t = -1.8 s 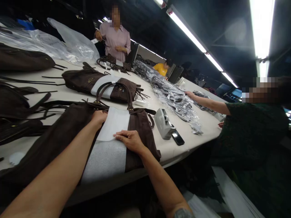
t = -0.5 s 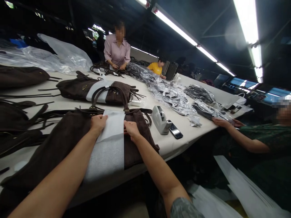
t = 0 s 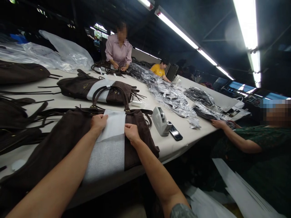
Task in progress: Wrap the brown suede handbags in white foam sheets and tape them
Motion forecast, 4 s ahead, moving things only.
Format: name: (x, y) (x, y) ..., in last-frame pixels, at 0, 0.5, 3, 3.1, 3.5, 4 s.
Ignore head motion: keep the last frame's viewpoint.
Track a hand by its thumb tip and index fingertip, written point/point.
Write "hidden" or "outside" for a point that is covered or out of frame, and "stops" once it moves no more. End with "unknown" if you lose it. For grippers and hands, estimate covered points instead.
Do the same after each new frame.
brown suede handbag: (89, 145) (96, 142) (107, 138) (108, 138) (108, 138) (105, 141)
left hand: (109, 115)/(106, 120) (108, 115)/(107, 119) (109, 123)/(105, 125) unknown
right hand: (120, 127)/(118, 128) (122, 122)/(121, 125) (122, 120)/(120, 120) (122, 119)/(120, 120) (121, 120)/(120, 120) (116, 122)/(116, 118)

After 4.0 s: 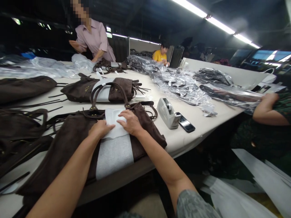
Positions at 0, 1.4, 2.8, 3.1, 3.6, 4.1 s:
brown suede handbag: (98, 147) (102, 141) stops
piece of clear tape: hidden hidden (179, 120) (155, 135) (114, 138) (118, 140)
left hand: (115, 125)/(109, 127) (115, 131)/(118, 123) unknown
right hand: (119, 120)/(119, 116) (177, 107)/(178, 111) (180, 123)/(181, 128) (157, 131)/(156, 133) (120, 132)/(117, 136) (121, 137)/(125, 133)

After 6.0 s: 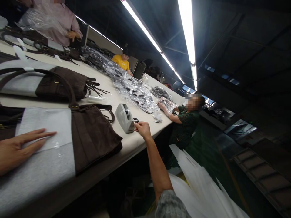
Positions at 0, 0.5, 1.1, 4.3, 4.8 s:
piece of clear tape: (134, 124) (133, 132) (24, 154) hidden hidden
piece of clear tape: hidden hidden hidden (133, 134) (13, 156)
right hand: (134, 123)/(134, 127) (132, 128)/(130, 133) (28, 150)/(26, 148) (133, 130)/(132, 134) (15, 152)/(10, 153)

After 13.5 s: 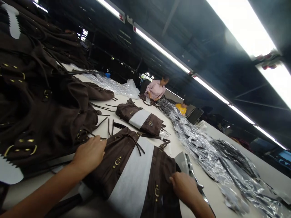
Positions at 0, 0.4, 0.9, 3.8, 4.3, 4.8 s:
brown suede handbag: (134, 177) (129, 172) (128, 166) (153, 98) (137, 116) (140, 114)
white foam sheet: (135, 176) (133, 174) (132, 167) (157, 101) (139, 116) (141, 115)
left hand: (102, 150)/(103, 148) (103, 144)/(101, 147) (97, 153)/(96, 163) unknown
right hand: (171, 175)/(172, 182) (126, 137)/(119, 131) (121, 133)/(122, 133) (186, 110)/(184, 111) (157, 126)/(158, 127) unknown

